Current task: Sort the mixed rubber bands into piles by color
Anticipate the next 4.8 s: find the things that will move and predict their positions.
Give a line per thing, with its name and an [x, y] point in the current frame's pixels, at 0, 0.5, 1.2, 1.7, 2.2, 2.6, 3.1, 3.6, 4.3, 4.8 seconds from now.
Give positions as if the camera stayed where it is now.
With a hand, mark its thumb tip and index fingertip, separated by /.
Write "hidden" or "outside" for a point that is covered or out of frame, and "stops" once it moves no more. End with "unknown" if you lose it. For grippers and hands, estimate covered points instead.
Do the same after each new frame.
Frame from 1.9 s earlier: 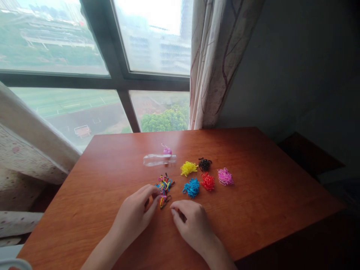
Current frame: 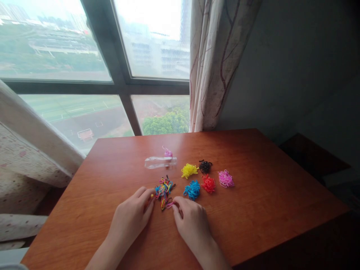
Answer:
pink rubber band: [169, 205] [169, 206] [171, 207] [172, 207] [225, 184] [230, 178] hidden hidden hidden hidden
red rubber band: hidden [162, 195] [207, 178] hidden hidden hidden hidden hidden hidden hidden
left hand: [151, 198]/[155, 196] [160, 196]/[162, 198] [202, 175]/[202, 180] [196, 173]/[196, 178] [166, 195]/[169, 196] [154, 203]/[158, 200] [152, 202]/[156, 201] [160, 208]/[161, 210] [158, 208]/[161, 209] [156, 207]/[160, 210]
right hand: [177, 206]/[173, 207] [176, 206]/[173, 209] [180, 209]/[176, 211] [181, 210]/[177, 214] [227, 185]/[225, 189] [232, 176]/[231, 178] [227, 177]/[226, 179] [180, 207]/[175, 210] [179, 209]/[174, 213] [176, 203]/[171, 199]

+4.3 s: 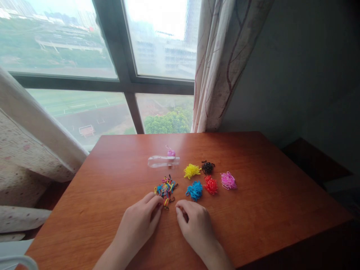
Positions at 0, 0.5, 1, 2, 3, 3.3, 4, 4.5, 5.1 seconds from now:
black rubber band: [172, 200] [172, 199] [172, 201] [212, 164] hidden hidden hidden hidden hidden
blue rubber band: hidden hidden hidden hidden [159, 188] [159, 187] [174, 186] [193, 184] hidden
left hand: [160, 207]/[163, 208] [158, 206]/[162, 208] [159, 206]/[163, 208] [158, 207]/[164, 209] [155, 195]/[157, 193] [155, 189]/[158, 187] [170, 189]/[173, 190] [186, 186]/[191, 186] [153, 200]/[157, 199]
right hand: [182, 209]/[176, 212] [178, 203]/[173, 198] [178, 202]/[175, 205] [216, 165]/[215, 169] [182, 207]/[177, 211] [182, 208]/[177, 213] [182, 209]/[177, 214] [182, 210]/[178, 216] [176, 212]/[173, 213]

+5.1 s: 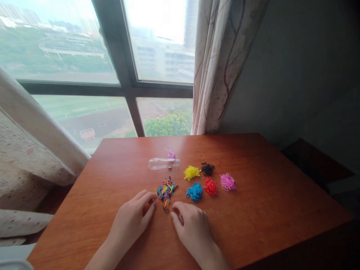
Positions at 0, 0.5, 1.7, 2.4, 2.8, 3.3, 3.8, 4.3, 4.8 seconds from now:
black rubber band: [166, 211] [167, 210] [212, 170] hidden hidden hidden hidden hidden hidden
yellow rubber band: [166, 204] [166, 204] [166, 204] [166, 204] [166, 204] [172, 205] [171, 206] [170, 209] [182, 194]
left hand: [154, 202]/[158, 201] [156, 205]/[161, 205] [156, 205]/[162, 206] [159, 205]/[162, 206] [165, 207]/[168, 208] stops
right hand: [177, 214]/[174, 215] [173, 213]/[169, 216] [216, 171]/[215, 173] [195, 192]/[191, 192] [180, 209]/[176, 214] [179, 207]/[175, 205] [177, 208]/[172, 205] [177, 208]/[174, 210] [189, 194]/[187, 197]

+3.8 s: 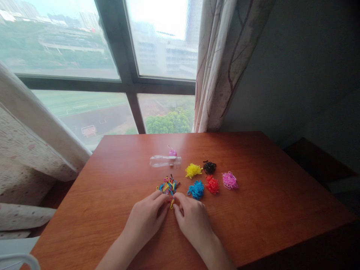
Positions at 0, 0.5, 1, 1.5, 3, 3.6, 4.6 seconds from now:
yellow rubber band: [172, 204] [171, 207] [183, 192] [193, 169] hidden hidden hidden
red rubber band: hidden [171, 201] [172, 203] [172, 202] [182, 193] [214, 181] hidden
left hand: [166, 204]/[170, 206] [166, 205]/[170, 206] [166, 204]/[170, 206] [166, 204]/[171, 206] [179, 191]/[182, 195] [211, 183]/[211, 183] [157, 193]/[158, 193]
right hand: [178, 205]/[173, 202] [178, 205]/[175, 208] [190, 192]/[188, 195] [199, 169]/[198, 170] [186, 211]/[182, 217] [188, 214]/[183, 217] [179, 203]/[176, 202]

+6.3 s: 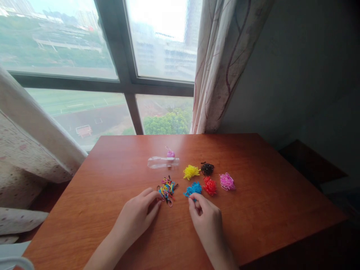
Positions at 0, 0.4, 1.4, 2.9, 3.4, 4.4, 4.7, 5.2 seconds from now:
blue rubber band: [187, 196] [196, 192] hidden hidden hidden hidden hidden hidden
black rubber band: hidden hidden [168, 200] [168, 201] [167, 202] [213, 166] [211, 165] hidden
left hand: [158, 201]/[163, 203] [158, 202]/[163, 203] [156, 199]/[159, 201] [155, 202]/[163, 198] [160, 205]/[166, 205] [159, 202]/[164, 204] [159, 204]/[164, 205] [152, 197]/[154, 197]
right hand: [192, 199]/[189, 202] [200, 193]/[198, 194] [173, 203]/[170, 204] [173, 202]/[169, 205] [171, 205]/[167, 208] [219, 167]/[216, 171] [216, 165]/[214, 169] [199, 183]/[195, 185]

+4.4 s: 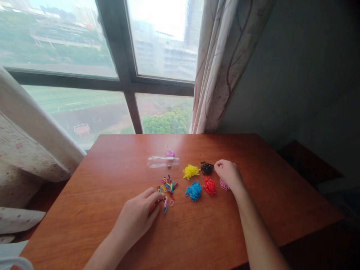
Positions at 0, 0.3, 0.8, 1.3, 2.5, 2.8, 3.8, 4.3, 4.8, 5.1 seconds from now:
yellow rubber band: hidden hidden [154, 193] [155, 195] [189, 168] hidden hidden hidden hidden hidden
pink rubber band: [172, 203] [172, 203] [172, 203] [172, 203] [172, 203] [172, 203] [171, 202] [172, 206] [184, 201] [231, 182]
left hand: [159, 202]/[164, 203] [159, 204]/[164, 205] [152, 196]/[154, 196] [151, 195]/[151, 199] [186, 170]/[185, 173] [174, 176]/[174, 177] [153, 201]/[155, 202] [155, 199]/[158, 199] stops
right hand: [218, 166]/[216, 171] [216, 165]/[213, 168] [199, 182]/[195, 184] [181, 210]/[175, 214] [181, 215]/[174, 217] [181, 214]/[174, 218] [175, 205]/[173, 207] [177, 206]/[175, 210] [189, 200]/[187, 204] [234, 182]/[234, 184]

